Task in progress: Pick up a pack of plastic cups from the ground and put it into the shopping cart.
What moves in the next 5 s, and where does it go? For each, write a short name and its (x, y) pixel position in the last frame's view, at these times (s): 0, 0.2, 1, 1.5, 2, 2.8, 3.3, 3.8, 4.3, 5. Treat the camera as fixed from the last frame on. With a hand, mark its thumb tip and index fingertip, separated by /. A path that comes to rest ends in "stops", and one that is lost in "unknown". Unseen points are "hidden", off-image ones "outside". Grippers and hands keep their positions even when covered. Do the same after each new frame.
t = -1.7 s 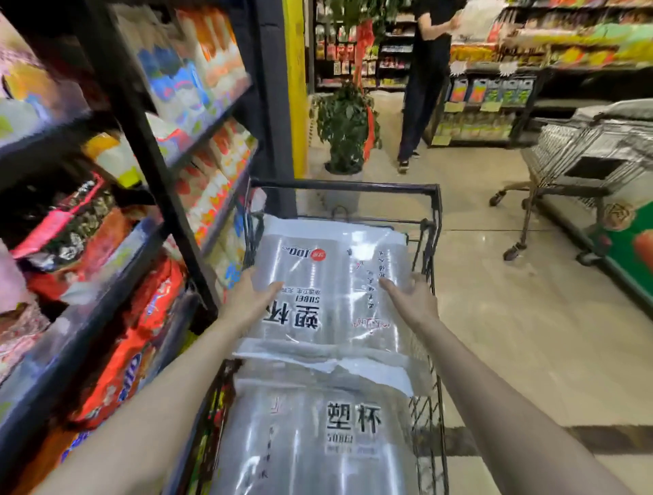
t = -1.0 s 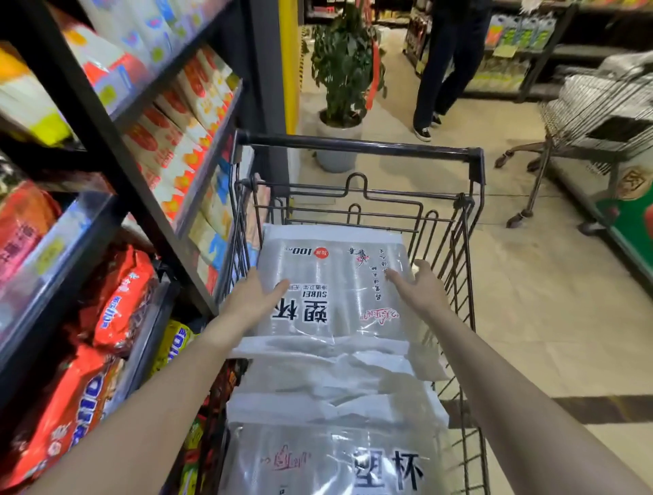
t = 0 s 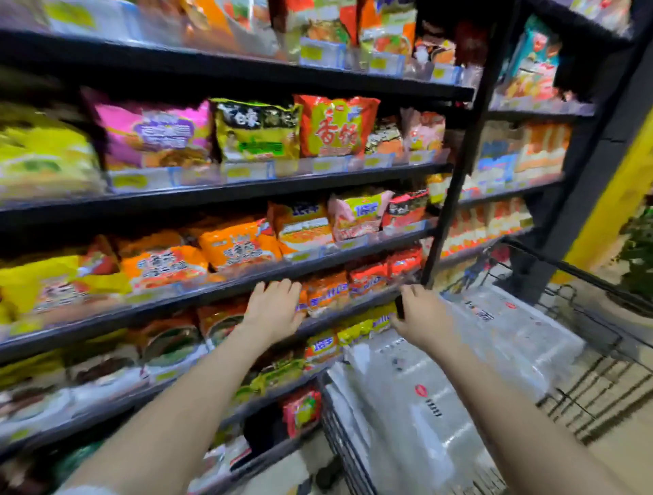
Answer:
left hand: (303, 309)/(297, 282) (89, 382)/(72, 338) unknown
right hand: (390, 314)/(402, 289) (217, 349)/(226, 306) unknown

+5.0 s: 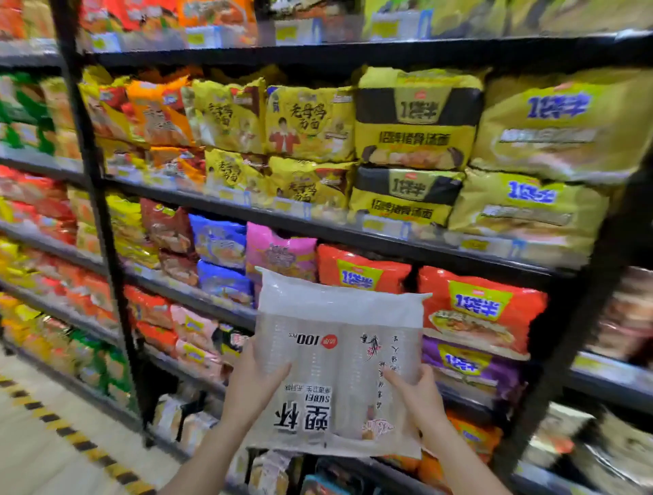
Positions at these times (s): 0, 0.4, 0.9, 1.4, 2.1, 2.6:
clear pack of plastic cups: (337, 367) outside hidden hidden hidden hidden
left hand: (297, 362)/(273, 335) outside unknown
right hand: (378, 371)/(402, 365) outside unknown

